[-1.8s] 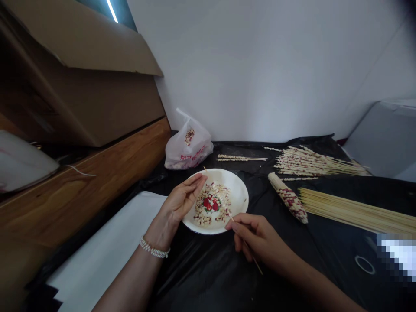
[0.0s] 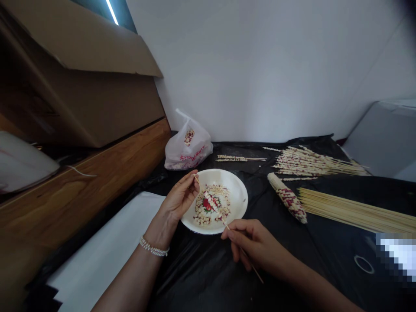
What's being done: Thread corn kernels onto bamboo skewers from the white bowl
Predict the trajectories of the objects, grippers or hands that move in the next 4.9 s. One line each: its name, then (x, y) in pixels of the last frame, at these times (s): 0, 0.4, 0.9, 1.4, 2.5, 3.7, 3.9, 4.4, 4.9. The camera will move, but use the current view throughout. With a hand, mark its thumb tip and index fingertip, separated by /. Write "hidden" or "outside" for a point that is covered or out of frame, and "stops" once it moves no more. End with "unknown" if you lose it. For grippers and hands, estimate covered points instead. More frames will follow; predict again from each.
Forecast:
bamboo skewer with corn kernels: (226, 225) (226, 225) (226, 228) (228, 224) (228, 221) (231, 208) (244, 196) (250, 191) (249, 197)
left hand: (194, 178)/(195, 171) (194, 178)/(194, 172) (197, 177)/(196, 173) (193, 175)/(196, 170) (207, 186)/(209, 183) (223, 216)/(223, 218) (231, 205)/(233, 207) (233, 182)/(231, 184) (222, 172)/(221, 175)
right hand: (224, 233)/(222, 244) (224, 232)/(221, 242) (224, 231)/(221, 243) (225, 229)/(222, 241) (227, 227)/(222, 237) (233, 216)/(229, 225) (243, 203)/(238, 211) (250, 195)/(246, 205) (250, 199)/(245, 210)

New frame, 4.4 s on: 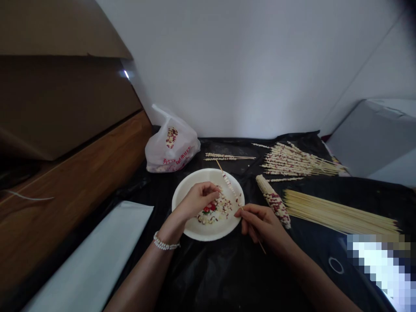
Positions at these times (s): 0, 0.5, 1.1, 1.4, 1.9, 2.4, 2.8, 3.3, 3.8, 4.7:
bamboo skewer with corn kernels: (239, 205) (237, 213) (236, 217) (235, 220) (234, 223) (234, 224) (233, 224) (232, 223) (230, 223) (234, 215)
left hand: (222, 194)/(220, 195) (210, 183)/(209, 186) (202, 181)/(201, 176) (196, 180)/(197, 176) (195, 179)/(196, 175) (197, 179)/(197, 176) (198, 179)/(198, 177) (199, 179)/(198, 178) (201, 182)/(200, 179) (204, 185)/(206, 179)
right hand: (239, 211)/(235, 219) (238, 217)/(234, 227) (238, 224)/(233, 232) (238, 228)/(234, 237) (235, 230)/(232, 240) (234, 230)/(231, 240) (234, 231)/(231, 240) (232, 230)/(228, 239) (230, 229)/(226, 238) (233, 218)/(228, 225)

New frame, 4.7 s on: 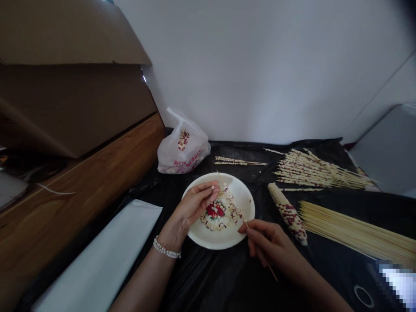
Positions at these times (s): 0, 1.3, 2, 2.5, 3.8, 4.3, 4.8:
bamboo skewer with corn kernels: (244, 224) (240, 231) (239, 231) (240, 234) (237, 235) (238, 237) (238, 232)
left hand: (214, 190)/(217, 183) (207, 183)/(208, 178) (209, 184)/(210, 178) (208, 183)/(210, 178) (208, 182)/(209, 179) (210, 183)/(211, 179) (206, 180)/(208, 178)
right hand: (244, 227)/(237, 233) (239, 237)/(235, 247) (238, 238)/(234, 248) (238, 238)/(233, 248) (236, 238)/(231, 249) (236, 241)/(230, 250) (237, 235)/(231, 245)

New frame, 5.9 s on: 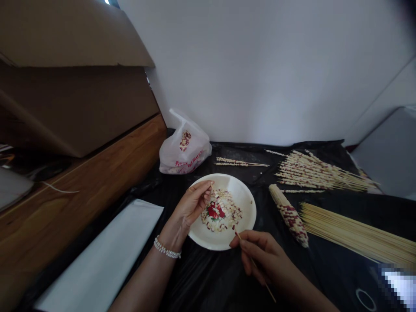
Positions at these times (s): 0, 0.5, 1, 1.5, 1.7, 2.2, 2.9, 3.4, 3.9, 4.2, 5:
bamboo skewer with corn kernels: (239, 236) (240, 232) (242, 231) (239, 234) (237, 235) (237, 235) (238, 238) (237, 235) (237, 235) (237, 236) (242, 227)
left hand: (212, 185)/(212, 184) (217, 187)/(217, 188) (213, 189)/(212, 181) (207, 184)/(206, 178) (208, 183)/(205, 178) (208, 182)/(207, 178) (206, 184)/(210, 180) (205, 179)/(207, 175) (207, 182)/(207, 180) (209, 183)/(208, 183) (219, 203)/(224, 199)
right hand: (237, 238)/(229, 247) (239, 235)/(231, 243) (240, 234)/(232, 242) (237, 237)/(231, 247) (236, 239)/(230, 249) (236, 238)/(230, 248) (238, 242)/(230, 252) (235, 239)/(229, 248) (235, 239)/(229, 249) (235, 240)/(229, 250) (241, 231)/(234, 237)

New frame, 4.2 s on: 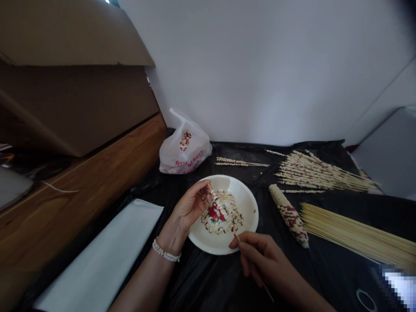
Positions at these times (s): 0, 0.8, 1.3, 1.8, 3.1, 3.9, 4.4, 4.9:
bamboo skewer with corn kernels: (237, 237) (242, 228) (242, 227) (242, 227) (237, 236) (237, 240) (237, 241) (238, 237)
left hand: (209, 183)/(208, 183) (219, 203)/(224, 199) (223, 219)/(225, 216) (222, 213)/(224, 215) (209, 181)/(208, 179) (209, 181)/(208, 180) (209, 184)/(210, 179) (205, 180)/(206, 179)
right hand: (235, 240)/(228, 250) (241, 231)/(234, 238) (241, 231)/(233, 236) (241, 231)/(235, 237) (236, 240)/(229, 249) stops

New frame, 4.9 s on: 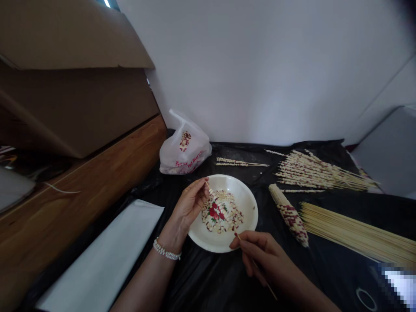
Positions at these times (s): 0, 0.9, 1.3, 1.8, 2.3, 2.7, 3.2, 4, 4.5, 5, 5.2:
left hand: (205, 180)/(206, 179) (224, 201)/(224, 205) (212, 212)/(215, 212) (209, 216)/(213, 218) (213, 188)/(212, 185) (208, 183)/(206, 179) (209, 183)/(208, 180) (210, 183)/(208, 176) (206, 181)/(207, 181) (209, 184)/(211, 183) (213, 186)/(214, 185)
right hand: (236, 238)/(230, 250) (240, 233)/(233, 241) (240, 232)/(233, 241) (239, 233)/(233, 242) (238, 236)/(232, 246) (236, 238)/(230, 249) stops

